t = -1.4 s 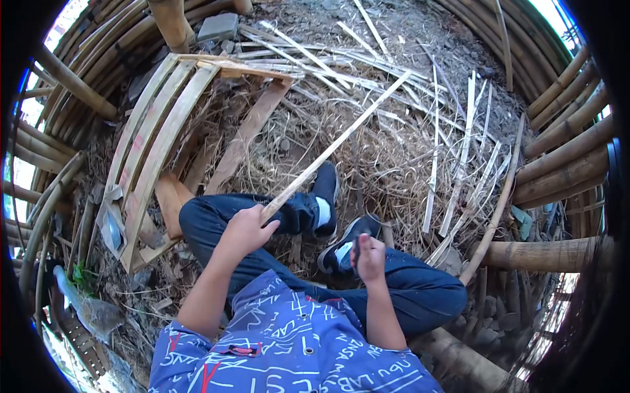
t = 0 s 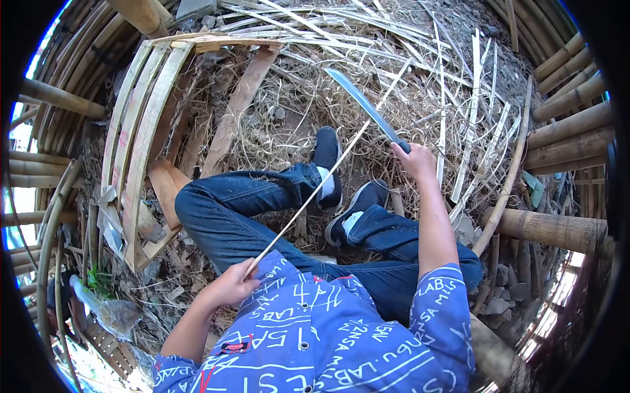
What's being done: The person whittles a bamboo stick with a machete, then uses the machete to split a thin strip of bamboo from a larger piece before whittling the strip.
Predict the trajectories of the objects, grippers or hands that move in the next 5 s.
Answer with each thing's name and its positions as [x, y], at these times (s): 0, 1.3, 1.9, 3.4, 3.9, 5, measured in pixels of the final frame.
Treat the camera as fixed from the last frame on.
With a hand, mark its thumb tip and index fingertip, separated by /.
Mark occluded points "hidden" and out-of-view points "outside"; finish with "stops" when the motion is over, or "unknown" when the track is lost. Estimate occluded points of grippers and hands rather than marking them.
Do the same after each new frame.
long thin bamboo strip: [328, 175] [350, 162] [347, 155] [354, 186] [343, 141] [341, 150]
machete with dark handle: [368, 108] [324, 152] [350, 123] [443, 121] [312, 149] [327, 147]
left hand: [259, 283]/[253, 276] [283, 285]/[272, 270] [272, 286]/[264, 271] [245, 309]/[238, 299] [257, 251]/[245, 250] [256, 257]/[243, 255]
right hand: [393, 141]/[406, 152] [358, 192]/[376, 199] [384, 153]/[401, 163] [452, 154]/[455, 173] [349, 191]/[361, 201] [365, 180]/[383, 185]

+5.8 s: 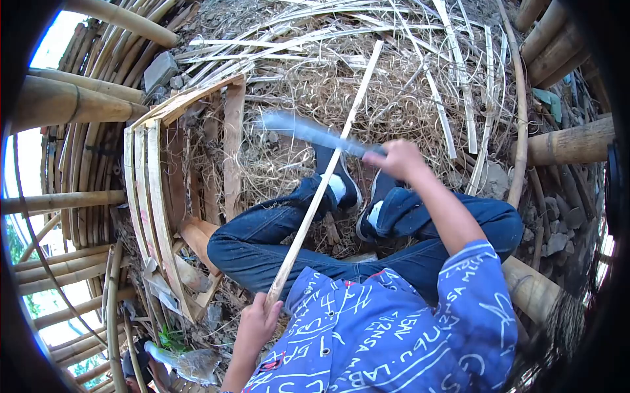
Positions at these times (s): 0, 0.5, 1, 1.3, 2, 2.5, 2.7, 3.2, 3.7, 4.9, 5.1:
long thin bamboo strip: [330, 170] [334, 169] [335, 171] [332, 165] [338, 172] [321, 161] [317, 165] [321, 179] [318, 191] [288, 205] [287, 203]
machete with dark handle: [320, 135] [317, 149] [343, 117] [325, 138] [378, 90] [325, 144] [296, 175] [251, 251] [273, 229] [313, 153] [268, 197]
left hand: [282, 299]/[271, 301] [275, 300]/[267, 304] [272, 305]/[264, 311] [273, 306]/[265, 312] [273, 308]/[260, 311] [268, 284]/[255, 288] [270, 280]/[264, 284] [286, 283]/[285, 294] [289, 285]/[289, 293] [267, 284]/[263, 290] [264, 282]/[261, 288]
right hand: [365, 159]/[385, 160] [367, 161]/[388, 157] [377, 147]/[399, 146] [372, 157]/[395, 154] [397, 117]/[418, 128] [360, 176]/[383, 179] [335, 216]/[352, 219] [302, 275]/[326, 263] [321, 255]/[345, 244] [345, 196]/[365, 198] [314, 242]/[336, 237]

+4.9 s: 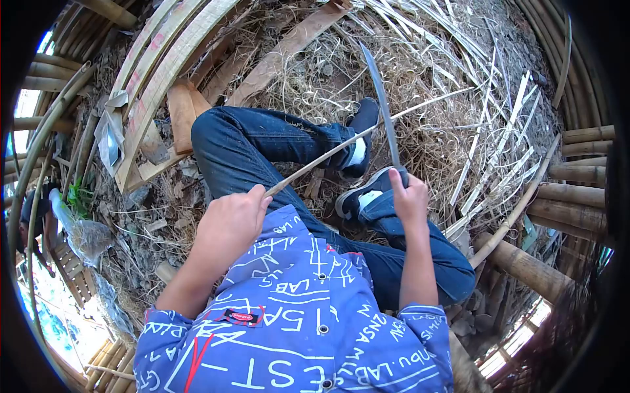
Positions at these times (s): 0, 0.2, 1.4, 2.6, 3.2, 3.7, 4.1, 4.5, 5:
long thin bamboo strip: [356, 137] [357, 135] [368, 140] [365, 141] [355, 144] [344, 147] [349, 147] [344, 153] [374, 131]
machete with dark handle: [386, 114] [326, 114] [401, 101] [320, 105] [254, 156] [346, 112] [248, 161] [382, 117] [307, 119]
left hand: [268, 198]/[255, 202] [268, 194]/[255, 199] [264, 207]/[251, 213] [261, 203]/[251, 218] [254, 202]/[242, 213] [234, 205]/[226, 220] [239, 212]/[229, 226] [238, 220]/[229, 235] [262, 199]/[254, 215]
right hand: [387, 168]/[392, 181] [342, 186]/[354, 195] [411, 144]/[415, 159] [352, 170]/[359, 180] [316, 199]/[342, 198] [363, 176]/[371, 189] [305, 212]/[330, 211] [392, 164]/[399, 178] [345, 188]/[358, 197]

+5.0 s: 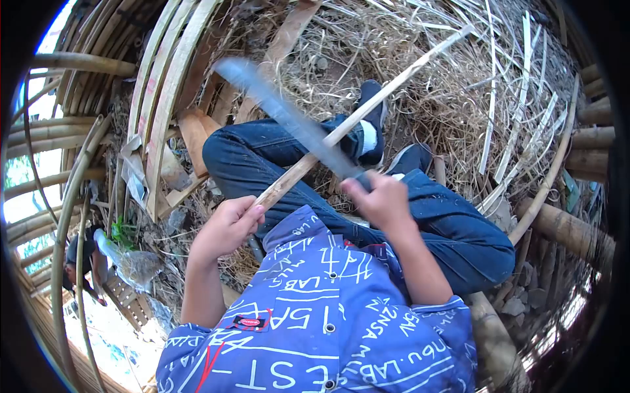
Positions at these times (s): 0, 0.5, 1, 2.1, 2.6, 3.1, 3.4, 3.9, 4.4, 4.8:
long thin bamboo strip: [360, 113] [356, 112] [369, 107] [350, 129] [354, 95] [374, 108] [379, 117] [375, 117] [370, 112] [366, 125]
machete with dark handle: [293, 120] [352, 83] [341, 97] [477, 91] [347, 101] [284, 147] [369, 99] [403, 68] [394, 66] [417, 76]
left hand: [262, 205]/[259, 221] [252, 210]/[251, 223] [257, 204]/[255, 219] [207, 237]/[202, 249] [263, 202]/[251, 201] [289, 203]/[277, 208] [295, 213]/[285, 215] [282, 217]/[273, 220] [274, 216]/[265, 219] [261, 232]/[250, 231]
right hand: [345, 179]/[367, 185] [393, 131]/[409, 141] [382, 148]/[401, 158] [477, 119]/[480, 143] [374, 149]/[386, 161] [330, 192]/[355, 193] [396, 141]/[415, 151] [427, 100]/[444, 113] [422, 109]/[436, 122] [440, 111]/[453, 126]

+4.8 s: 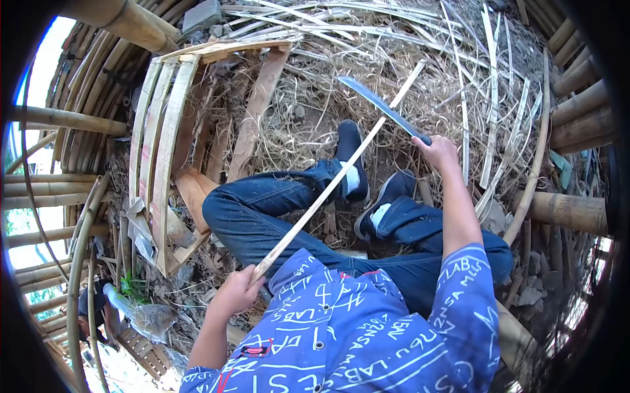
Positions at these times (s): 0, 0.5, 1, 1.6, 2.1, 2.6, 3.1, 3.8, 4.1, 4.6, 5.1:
long thin bamboo strip: [345, 169] [363, 168] [395, 215] [375, 159] [391, 161] [394, 168] [368, 180] [204, 63] [157, 134] [159, 107] outside
machete with dark handle: [386, 109] [374, 118] [492, 107] [423, 108] [399, 120] [454, 104] [489, 112] [439, 105] [399, 139] [397, 81] [284, 22]
left hand: [265, 279]/[255, 279] [268, 281]/[259, 282] [259, 306]/[250, 302] [260, 283]/[250, 281] [262, 279]/[250, 277] [262, 280]/[248, 278] [248, 285]/[236, 282] [187, 214]/[173, 213] [140, 228]/[136, 226] [141, 175]/[137, 176] [259, 97]/[253, 119]
right hand: [413, 138]/[429, 148] [413, 155]/[429, 158] [493, 135]/[498, 152] [455, 156]/[466, 164] [446, 162]/[461, 166] [472, 150]/[478, 161] [492, 145]/[496, 161] [489, 174]/[518, 176] [470, 209]/[510, 189] [484, 183]/[524, 155] [374, 79]/[409, 65]

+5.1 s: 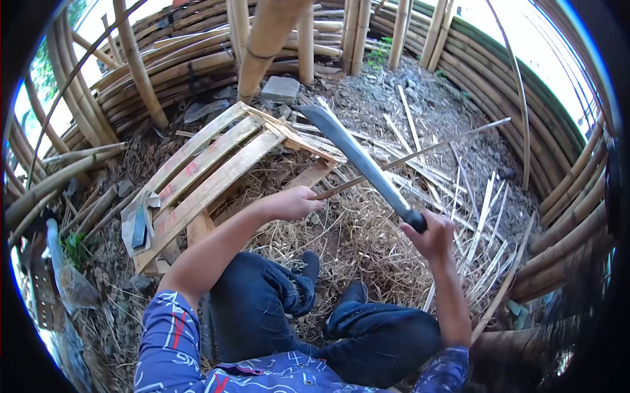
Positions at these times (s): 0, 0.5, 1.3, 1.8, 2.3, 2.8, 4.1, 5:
long thin bamboo strip: [399, 162] [394, 183] [347, 188] [350, 175] [377, 172] [395, 161] [434, 182] [426, 202]
machete with dark handle: [364, 164] [341, 187] [413, 199] [407, 190] [397, 206] [420, 199] [416, 200] [503, 209]
left hand: [324, 202]/[309, 212] [314, 212]/[305, 215] [298, 207]/[288, 208] [294, 201]/[284, 205] [288, 196]/[282, 191] [289, 196]/[283, 189] [311, 227]/[310, 229] [307, 230]/[302, 230]
right hand: [397, 225]/[418, 222] [373, 228]/[387, 237] [424, 226]/[448, 231] [426, 266]/[435, 279] [422, 273]/[439, 279] [434, 272]/[447, 279] [428, 272]/[449, 276] [480, 264]/[475, 277]

